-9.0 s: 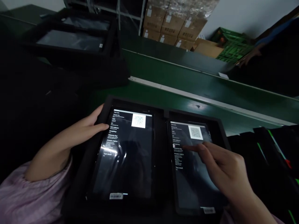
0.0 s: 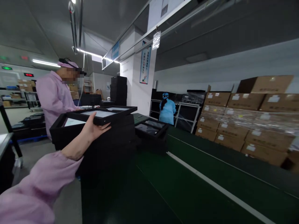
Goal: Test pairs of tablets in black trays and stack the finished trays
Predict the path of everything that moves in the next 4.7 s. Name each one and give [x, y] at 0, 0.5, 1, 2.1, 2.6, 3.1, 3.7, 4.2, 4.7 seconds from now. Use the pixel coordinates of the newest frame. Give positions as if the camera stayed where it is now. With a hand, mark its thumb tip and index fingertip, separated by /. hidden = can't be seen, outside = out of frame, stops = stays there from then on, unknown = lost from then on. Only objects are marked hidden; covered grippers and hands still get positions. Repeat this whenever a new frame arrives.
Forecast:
black tray holding two tablets: [107, 113] [120, 125] outside outside stops
left hand: [98, 114]/[103, 118] [86, 150]/[81, 151] unknown

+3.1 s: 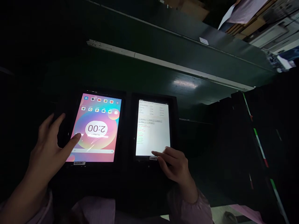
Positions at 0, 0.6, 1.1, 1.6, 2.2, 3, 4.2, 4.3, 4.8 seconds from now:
left hand: [79, 132]/[61, 114] [72, 134]/[67, 119] [73, 131]/[71, 121] [74, 125]/[71, 112] [116, 102]/[112, 89] [112, 94]/[110, 87] [96, 87]/[101, 87] [96, 87]/[101, 87] [99, 90]/[101, 87]
right hand: [159, 154]/[152, 153] [151, 157]/[144, 151] [150, 120]/[149, 111] [153, 110]/[149, 106] [158, 105]/[150, 104] [166, 106]/[157, 107] [190, 153]/[175, 154] [186, 150]/[172, 149] [168, 141]/[157, 144]

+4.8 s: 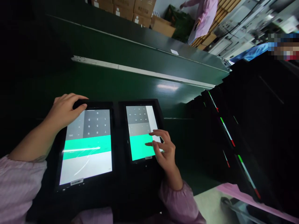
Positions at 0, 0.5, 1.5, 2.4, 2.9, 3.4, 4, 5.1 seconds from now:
left hand: [85, 104]/[87, 101] [87, 104]/[88, 101] [86, 103]/[88, 101] [87, 102]/[89, 101] [87, 102]/[89, 101] [87, 104]/[90, 101] [86, 103]/[92, 105] [87, 104]/[92, 109]
right hand: [156, 142]/[146, 147] [148, 156]/[141, 158] [149, 119]/[143, 120] [153, 120]/[147, 118] [148, 155]/[140, 157] [150, 156]/[141, 156] [106, 132]/[102, 135] [80, 155]/[77, 158]

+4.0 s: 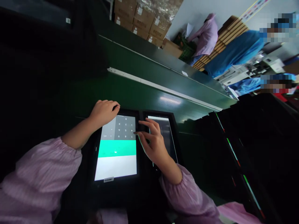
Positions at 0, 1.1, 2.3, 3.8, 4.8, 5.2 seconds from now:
left hand: [119, 106]/[119, 108] [119, 107]/[118, 111] [119, 107]/[118, 110] [118, 106]/[118, 110] [107, 110]/[109, 105] [106, 124]/[101, 108]
right hand: [140, 135]/[134, 136] [114, 152]/[110, 155] [136, 137]/[130, 140] [122, 150]/[114, 152] [167, 140]/[159, 140] [168, 134]/[162, 131]

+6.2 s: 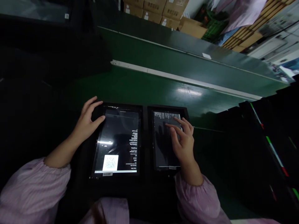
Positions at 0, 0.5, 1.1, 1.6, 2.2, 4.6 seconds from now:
right hand: [171, 129]/[166, 126] [171, 129]/[163, 129] [171, 131]/[164, 130] [179, 129]/[171, 128] [190, 126]/[182, 125] [182, 126]/[178, 123]

